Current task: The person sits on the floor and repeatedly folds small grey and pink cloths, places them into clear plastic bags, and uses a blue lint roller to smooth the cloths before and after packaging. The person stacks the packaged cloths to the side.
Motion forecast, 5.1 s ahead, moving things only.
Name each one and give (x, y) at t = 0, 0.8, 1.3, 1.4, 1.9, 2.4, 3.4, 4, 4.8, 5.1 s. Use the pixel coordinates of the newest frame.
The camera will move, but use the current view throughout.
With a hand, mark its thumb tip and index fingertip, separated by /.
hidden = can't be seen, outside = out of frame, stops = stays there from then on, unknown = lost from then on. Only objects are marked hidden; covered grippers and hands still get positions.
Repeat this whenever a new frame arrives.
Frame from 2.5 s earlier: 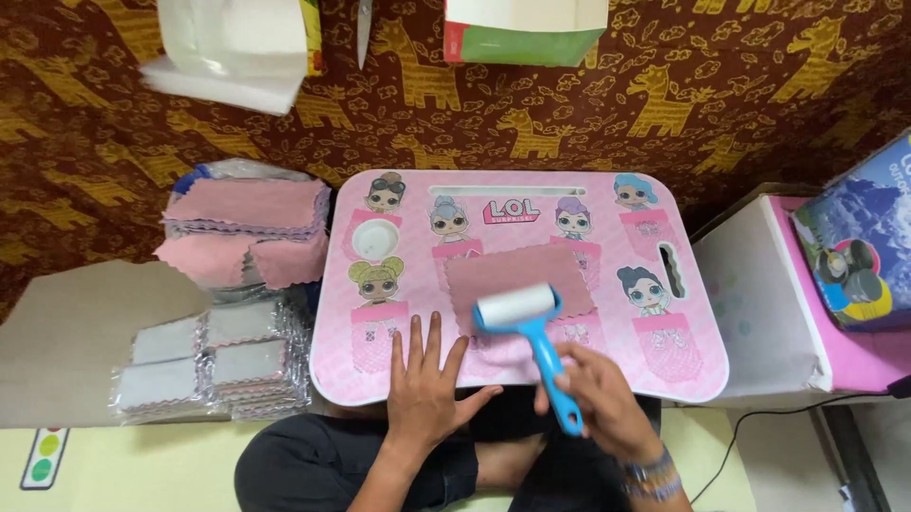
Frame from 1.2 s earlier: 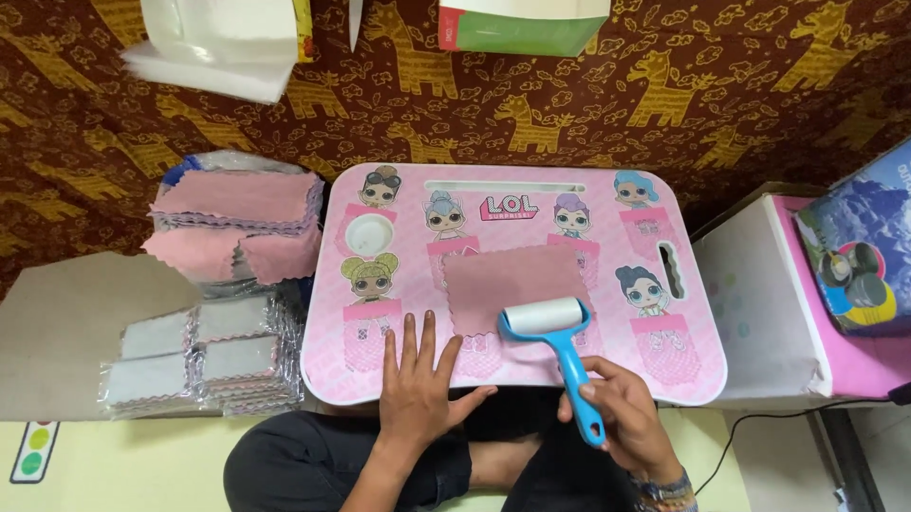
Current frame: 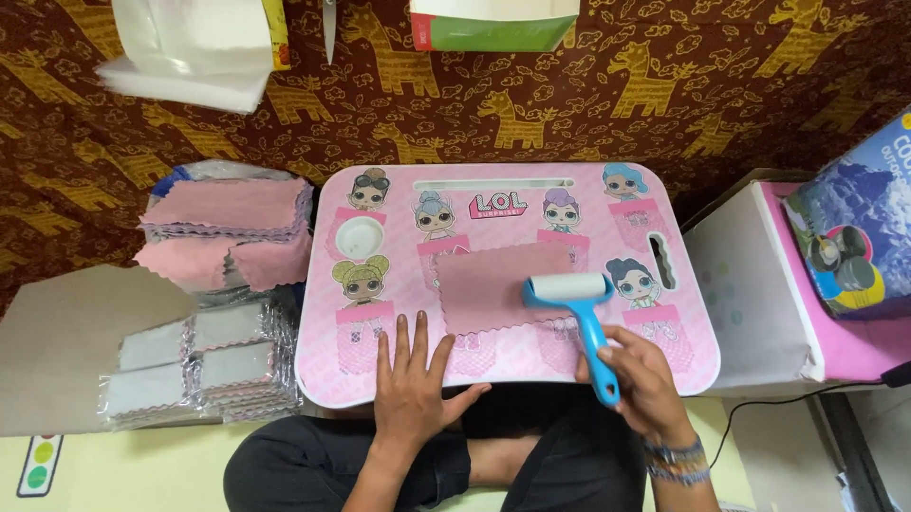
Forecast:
blue lint roller: (581, 313) (656, 146) outside outside (502, 66) stops
left hand: (490, 385)/(450, 335) (492, 386)/(450, 334) (492, 381)/(450, 333) (493, 381)/(449, 332) (488, 386)/(449, 333) (478, 362)/(442, 321) (481, 322)/(478, 321) (460, 303)/(455, 307) (457, 304)/(453, 311) (454, 304)/(445, 299)
right hand: (602, 345)/(584, 339) (640, 194)/(633, 173) (500, 52)/(483, 49) (496, 48)/(482, 50) (519, 130)/(513, 145) (578, 282)/(578, 288) (542, 273)/(537, 262) (523, 256)/(523, 254) (516, 259)/(519, 258) (514, 262)/(518, 254)

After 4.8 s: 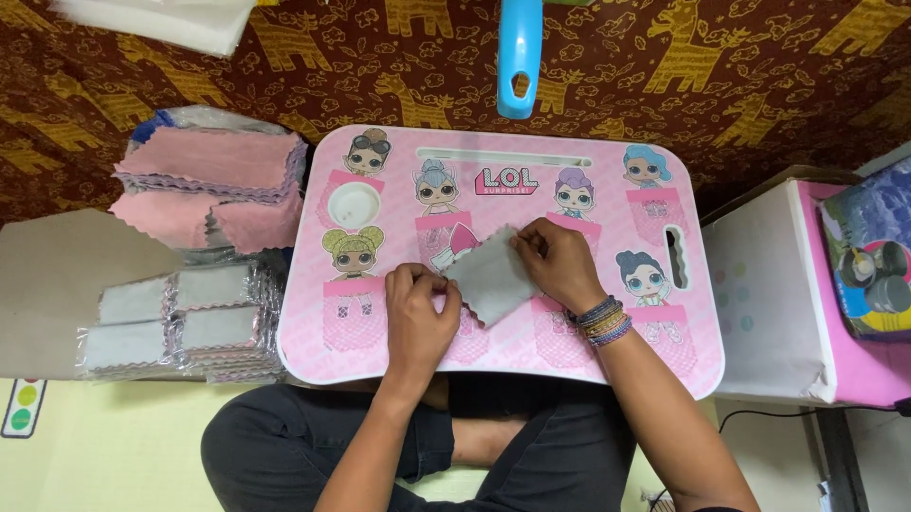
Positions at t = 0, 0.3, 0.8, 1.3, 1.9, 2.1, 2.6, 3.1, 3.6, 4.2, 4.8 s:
blue lint roller: (520, 37) (520, 37) (520, 37) (520, 37) (587, 2) (595, 254) (540, 359) (541, 294) (536, 305) (535, 373) (507, 273)
pink and grey cloth: (491, 277) (490, 278) (495, 280) (519, 299) stops
left hand: (450, 285)/(445, 292) (447, 284)/(438, 279) (449, 288)/(443, 282) (496, 350)/(479, 338) (505, 366)/(484, 333) (504, 365)/(482, 332) (507, 366)/(480, 326) (505, 360)/(480, 325) (501, 357)/(477, 320) (504, 366)/(461, 314) (495, 360)/(474, 321)
right hand: (518, 241)/(521, 240) (515, 245)/(520, 236) (529, 296)/(537, 280) (575, 115)/(529, 121) (563, 117)/(518, 85) (586, 367)/(561, 296) (529, 405)/(516, 383) (536, 325)/(524, 313) (527, 342)/(517, 329) (527, 421)/(515, 402) (495, 302)/(487, 293)

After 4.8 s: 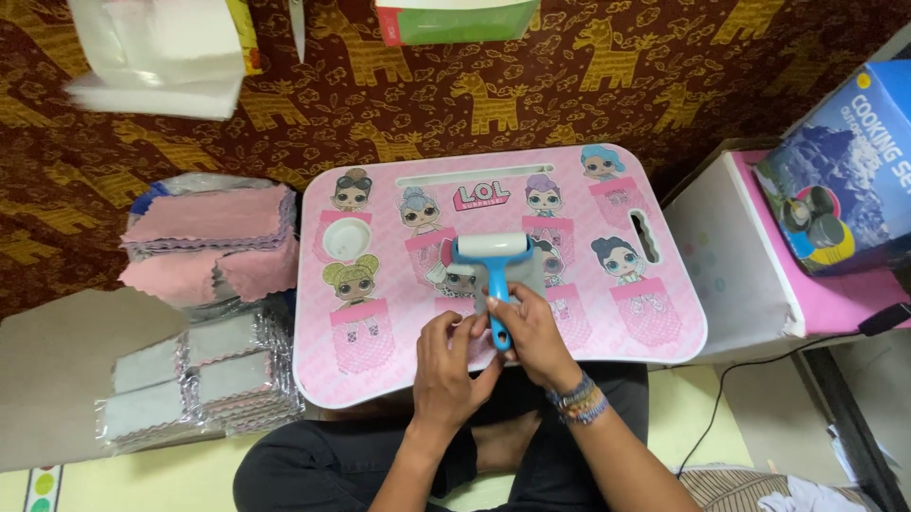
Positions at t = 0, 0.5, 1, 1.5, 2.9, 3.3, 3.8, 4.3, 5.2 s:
blue lint roller: (495, 273) (544, 315) (546, 373) (503, 295) (459, 48) stops
left hand: (498, 352)/(473, 319) (503, 352)/(470, 313) (472, 349)/(461, 310) (462, 344)/(444, 304) (485, 345)/(468, 320) (484, 340)/(473, 320) (494, 345)/(487, 315) (493, 314)/(491, 303) (500, 281)/(483, 250)
right hand: (489, 299)/(480, 294) (539, 347)/(526, 339) (544, 413)/(528, 400) (497, 326)/(488, 322) (503, 53)/(459, 93) (539, 335)/(532, 318) (546, 325)/(539, 321) (554, 311)/(545, 304) (548, 277)/(551, 276)

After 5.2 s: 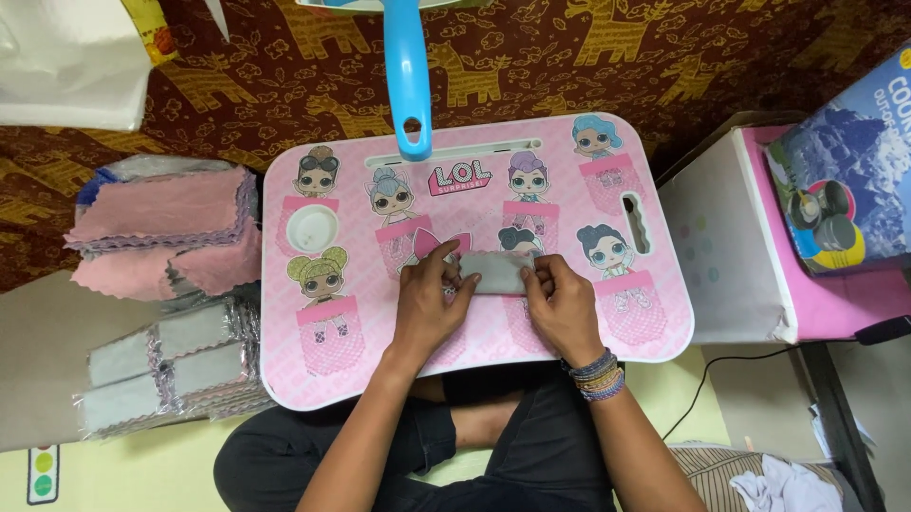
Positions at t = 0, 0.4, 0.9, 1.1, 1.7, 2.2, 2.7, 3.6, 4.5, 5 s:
blue lint roller: (404, 46) (404, 46) (404, 46) (404, 46) (405, 18) (509, 343) (505, 303) (493, 347) (493, 299) (503, 301)
pink and grey cloth: (497, 272) (497, 272) (496, 277) (487, 281) (474, 297) stops
left hand: (477, 279)/(459, 245) (474, 275)/(459, 244) (472, 284)/(469, 269) (465, 303)/(461, 289) (483, 364)/(466, 331) (489, 376)/(469, 335) (490, 371)/(469, 331) (444, 365)/(433, 333) (480, 361)/(468, 321) (469, 349)/(448, 315)
right hand: (529, 272)/(533, 271) (530, 267)/(534, 259) (526, 259)/(540, 246) (506, 208)/(510, 196) (409, 102)/(387, 82) (515, 391)/(508, 377) (505, 335)/(505, 336) (493, 392)/(491, 388) (491, 334)/(488, 330) (504, 336)/(500, 324)

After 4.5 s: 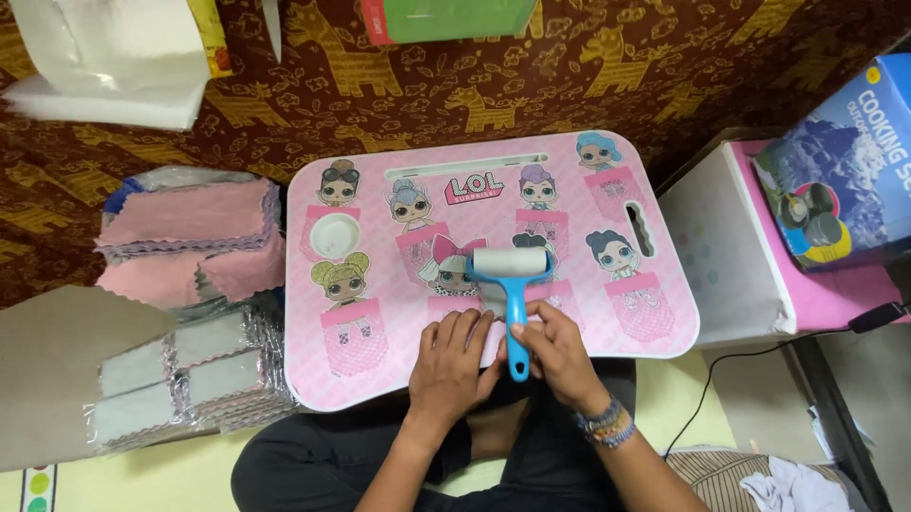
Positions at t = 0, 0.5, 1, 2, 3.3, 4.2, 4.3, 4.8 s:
blue lint roller: (514, 293) (523, 295) (530, 361) (579, 173) (459, 29) stops
left hand: (502, 352)/(490, 314) (492, 341)/(472, 308) (475, 339)/(464, 308) (501, 346)/(488, 315) (391, 295)/(400, 280) (108, 86)/(107, 92) (123, 103)/(104, 97) (258, 210)/(270, 202)
right hand: (513, 325)/(509, 322) (526, 327)/(520, 317) (536, 405)/(526, 401) (570, 212)/(563, 211) (531, 174)/(511, 174) (567, 299)/(558, 294) (567, 298)/(559, 293) (523, 305)/(518, 289)

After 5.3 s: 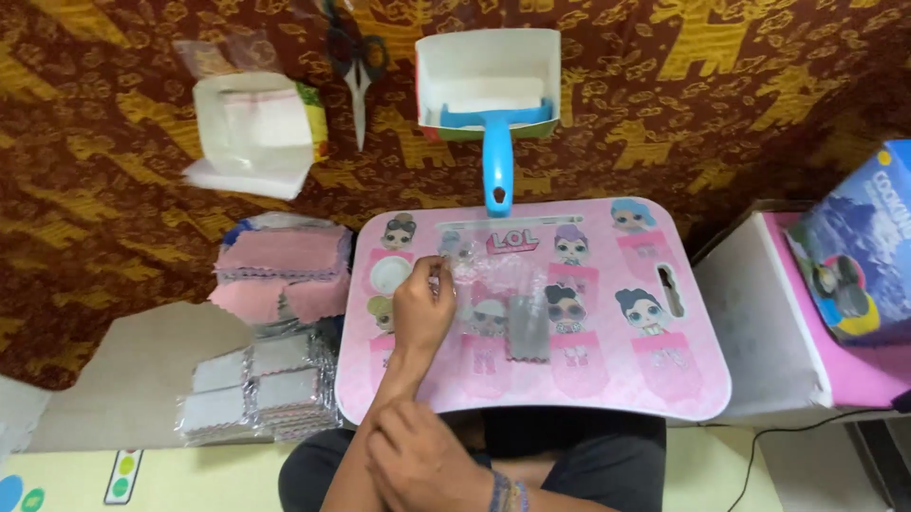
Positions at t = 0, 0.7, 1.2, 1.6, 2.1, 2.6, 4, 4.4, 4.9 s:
pink and grey cloth: (528, 329) (528, 329) (528, 329) (528, 329) (528, 329) (528, 329) (536, 299) (534, 294) (528, 300)
clear plastic bag: (491, 292) (469, 319) (470, 313) (474, 310) (470, 320) (459, 328) (487, 322) stops
left hand: (444, 270)/(445, 263) (428, 291)/(432, 283) (417, 305)/(421, 296) (451, 316)/(449, 313) (439, 310)/(444, 316) (423, 322)/(433, 329) (457, 315)/(461, 324) (461, 313)/(462, 313) (465, 317)/(468, 310)
right hand: (364, 449)/(382, 449) (496, 313)/(530, 275) (493, 309)/(501, 284) (506, 304)/(501, 295) (511, 318)/(508, 311) (550, 319)/(553, 315) (533, 299)/(550, 286) (539, 293)/(553, 281) (529, 298)/(544, 288)

